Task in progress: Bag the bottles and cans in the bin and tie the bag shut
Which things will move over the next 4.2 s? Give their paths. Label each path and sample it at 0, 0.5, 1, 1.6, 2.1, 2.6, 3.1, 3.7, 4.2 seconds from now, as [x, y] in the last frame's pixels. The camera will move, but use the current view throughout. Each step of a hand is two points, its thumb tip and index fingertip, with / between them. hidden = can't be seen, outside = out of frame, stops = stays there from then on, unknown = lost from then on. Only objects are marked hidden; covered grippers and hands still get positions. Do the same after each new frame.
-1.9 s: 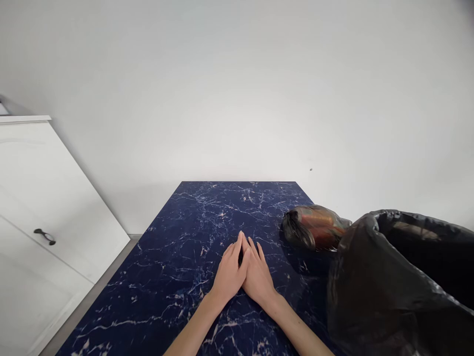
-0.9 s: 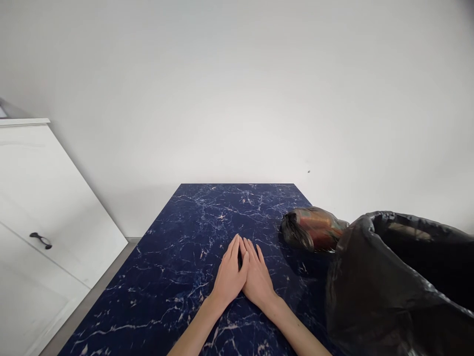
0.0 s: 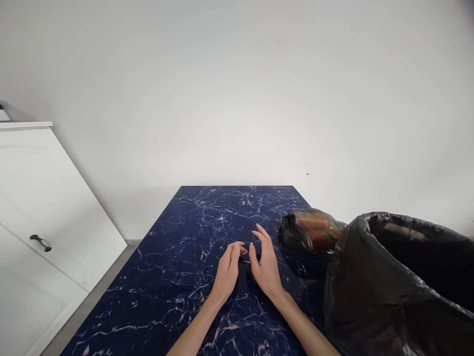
small black plastic bag: [311, 231] [311, 231] [313, 231] [313, 231] [310, 226] [294, 215] [291, 209] [283, 209] [279, 226]
left hand: [238, 245]/[245, 246] [237, 247]/[234, 242] [240, 249]/[236, 244] [241, 250]/[239, 247] [244, 253]/[244, 253] [245, 254]/[244, 253] [245, 255]/[244, 253] [246, 255]/[245, 253] [242, 253]/[242, 251]
right hand: [254, 246]/[252, 233] [282, 237]/[287, 221] [278, 239]/[290, 224] [285, 236]/[289, 223] [301, 234]/[313, 222] [284, 237]/[293, 223] [292, 235]/[307, 225] [291, 240]/[293, 234] [253, 257]/[249, 250]

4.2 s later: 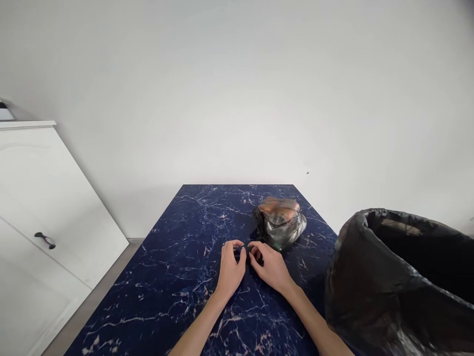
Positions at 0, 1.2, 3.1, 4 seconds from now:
small black plastic bag: [280, 222] [243, 233] [241, 227] [234, 260]
right hand: [254, 253]/[251, 246] [261, 247]/[256, 243] [259, 246]/[261, 246] [269, 309]/[262, 307]

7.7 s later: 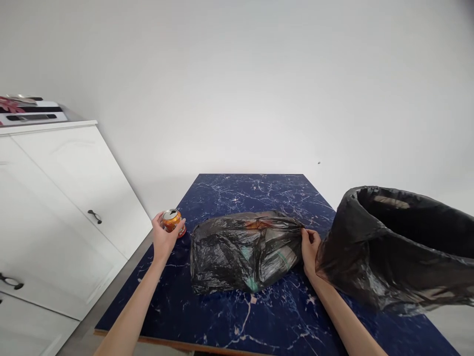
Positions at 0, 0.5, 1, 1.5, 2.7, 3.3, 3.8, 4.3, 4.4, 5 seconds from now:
orange drink can: [174, 223] [186, 219] stops
orange drink can: hidden hidden hidden [225, 231] [169, 233] [174, 232] stops
clear bottle with teal cap: hidden hidden hidden hidden [264, 241] hidden hidden [240, 242] [221, 245] [139, 258]

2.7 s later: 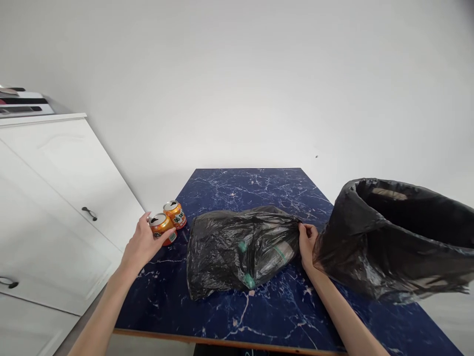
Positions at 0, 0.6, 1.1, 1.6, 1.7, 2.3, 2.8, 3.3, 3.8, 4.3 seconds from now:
small black plastic bag: [238, 249] [250, 247] [249, 245] [242, 251] [241, 251] [239, 251] [240, 251] [241, 249] [251, 256] [254, 252]
clear bottle with teal cap: [261, 234] hidden hidden [237, 237] [218, 240] [133, 255] [149, 237] stops
left hand: [173, 227]/[148, 215] [232, 261]/[242, 260] unknown

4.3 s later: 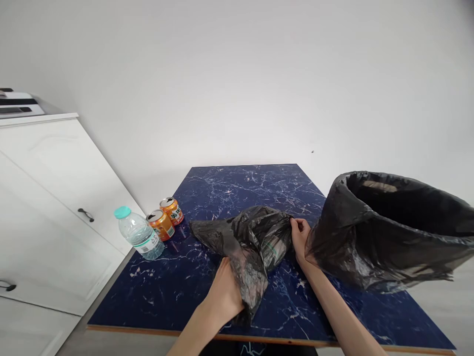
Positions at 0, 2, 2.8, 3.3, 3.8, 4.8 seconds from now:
small black plastic bag: [248, 249] [239, 256] [242, 284] [228, 277] [232, 269] [241, 269]
left hand: [258, 279]/[259, 264] [121, 265]/[98, 277] [207, 286]/[217, 264] [241, 264]/[231, 232] [226, 237]/[222, 223] [169, 305]/[184, 300]
right hand: [292, 217]/[291, 223] [294, 218]/[294, 224] [286, 281]/[284, 254] [258, 274]/[264, 247] [258, 251]/[263, 231] [290, 338]/[279, 288]

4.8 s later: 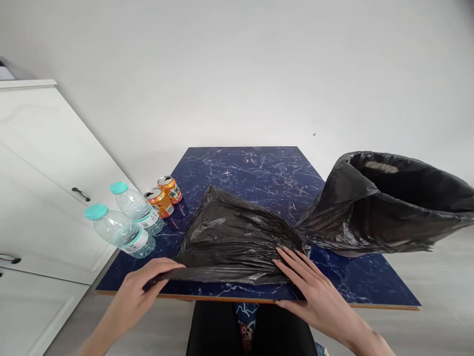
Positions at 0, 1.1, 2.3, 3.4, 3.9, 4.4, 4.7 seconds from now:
small black plastic bag: [237, 243] [245, 232] [237, 228] [231, 232] [216, 259] [242, 249] [258, 243]
left hand: [168, 275]/[183, 270] [246, 236]/[249, 217] [214, 217]/[217, 203] [190, 261]/[199, 256] [162, 243]/[163, 255] [204, 241]/[213, 233] [245, 248]/[254, 225]
right hand: [280, 299]/[272, 259] [254, 261]/[253, 235] [265, 247]/[269, 225] [194, 303]/[198, 254] [204, 301]/[193, 283] unknown

